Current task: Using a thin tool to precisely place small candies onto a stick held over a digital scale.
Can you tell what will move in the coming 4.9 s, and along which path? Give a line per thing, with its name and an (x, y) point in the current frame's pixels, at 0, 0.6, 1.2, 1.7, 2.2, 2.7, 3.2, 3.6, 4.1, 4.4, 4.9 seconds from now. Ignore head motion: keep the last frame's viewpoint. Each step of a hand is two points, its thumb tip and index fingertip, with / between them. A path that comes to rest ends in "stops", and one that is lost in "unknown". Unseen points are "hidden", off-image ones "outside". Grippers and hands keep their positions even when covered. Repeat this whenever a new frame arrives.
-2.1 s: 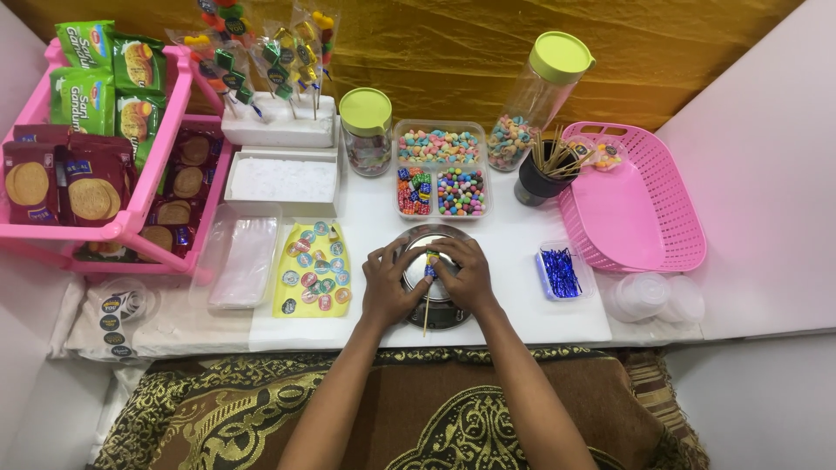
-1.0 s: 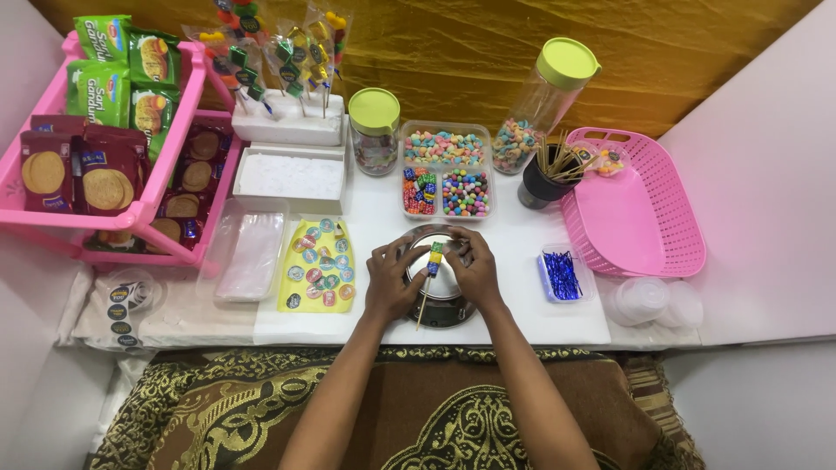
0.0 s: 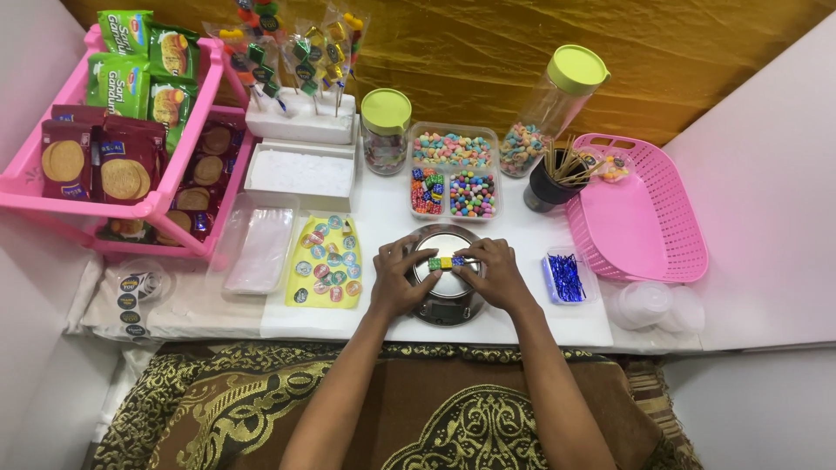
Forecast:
right hand: (457, 269)/(456, 253) (452, 268)/(453, 256) (446, 268)/(448, 257) stops

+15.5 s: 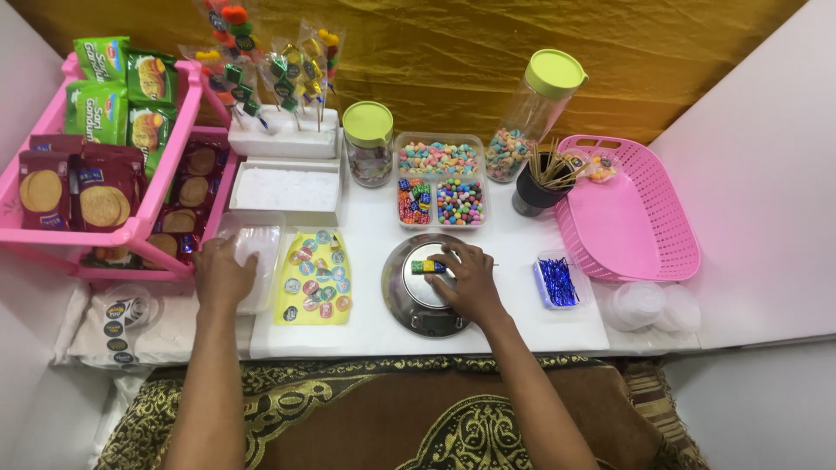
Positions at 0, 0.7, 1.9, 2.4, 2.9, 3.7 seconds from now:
small clear plastic bag: (257, 255) (255, 225) (357, 244) (385, 254) (416, 258) (412, 265)
left hand: (256, 258)/(237, 240) (260, 222)/(256, 215) (359, 231)/(376, 222) (376, 234)/(402, 223) (402, 236)/(401, 236) (395, 247)/(391, 246)
right hand: (428, 278)/(431, 261) (430, 276)/(432, 259) (359, 398)/(365, 350) (411, 276)/(415, 271) (412, 272)/(442, 224) (435, 273)/(439, 255)

